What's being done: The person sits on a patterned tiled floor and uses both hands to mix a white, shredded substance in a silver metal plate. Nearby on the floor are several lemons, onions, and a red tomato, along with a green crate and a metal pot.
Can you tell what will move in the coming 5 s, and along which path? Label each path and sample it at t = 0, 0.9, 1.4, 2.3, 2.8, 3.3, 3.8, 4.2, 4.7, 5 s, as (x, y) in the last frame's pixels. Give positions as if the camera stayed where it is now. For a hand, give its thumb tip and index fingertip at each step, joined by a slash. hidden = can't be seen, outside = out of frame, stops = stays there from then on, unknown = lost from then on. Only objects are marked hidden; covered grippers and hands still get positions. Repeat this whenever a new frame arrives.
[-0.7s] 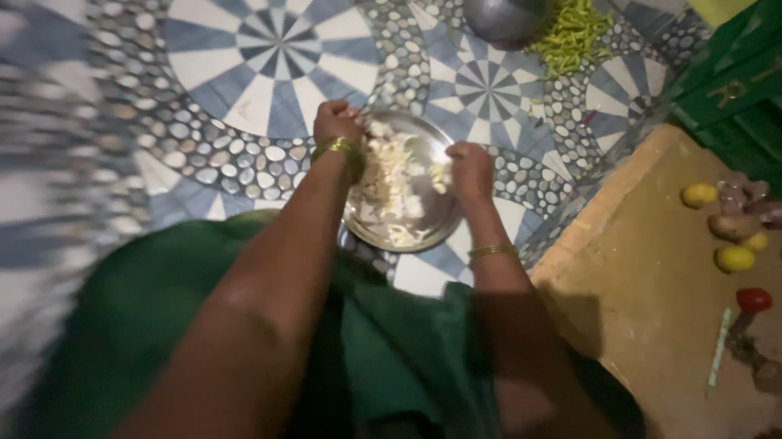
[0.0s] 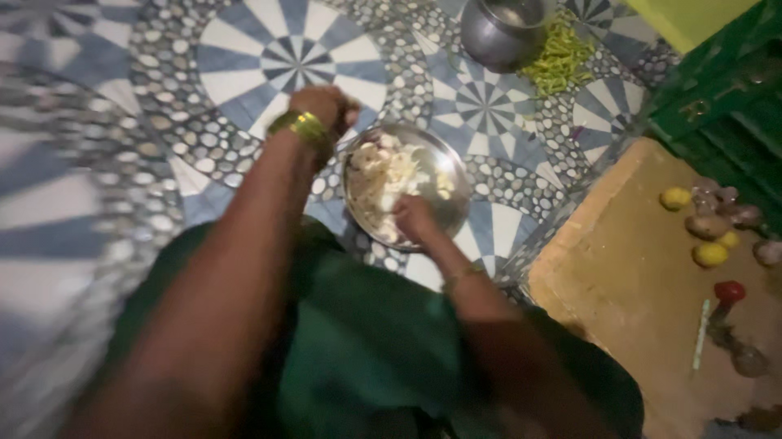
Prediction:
left hand: (339, 111)/(354, 108) (389, 177)/(388, 171) (400, 175)/(386, 180) (380, 193)/(391, 188) (368, 191)/(377, 192) (368, 186)/(364, 180) (377, 176)/(369, 164) (389, 191)/(387, 188) (390, 184)/(383, 191) (396, 183)/(388, 180)
right hand: (397, 210)/(398, 209) (404, 179)/(404, 171) (407, 176)/(401, 167) (404, 189)/(402, 171) (412, 182)/(414, 179) (405, 219)/(396, 223) (404, 217)/(398, 218) (399, 190)/(396, 183) (402, 184)/(400, 174) (403, 181)/(400, 181)

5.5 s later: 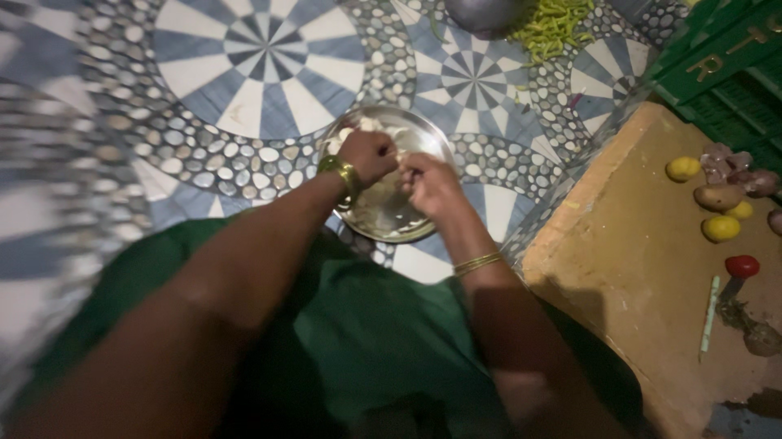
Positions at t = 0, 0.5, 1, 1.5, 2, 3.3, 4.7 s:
left hand: (396, 162)/(389, 156) (389, 151)/(384, 158) (392, 153)/(386, 164) (403, 150)/(398, 152) (393, 147)/(390, 142) (394, 159)/(384, 159) (381, 164)/(383, 161)
right hand: (406, 161)/(405, 159) (400, 155)/(401, 149) (404, 152)/(402, 144) (406, 149)/(406, 139) (407, 157)/(405, 155) (397, 160)/(398, 147) (425, 158)/(415, 161)

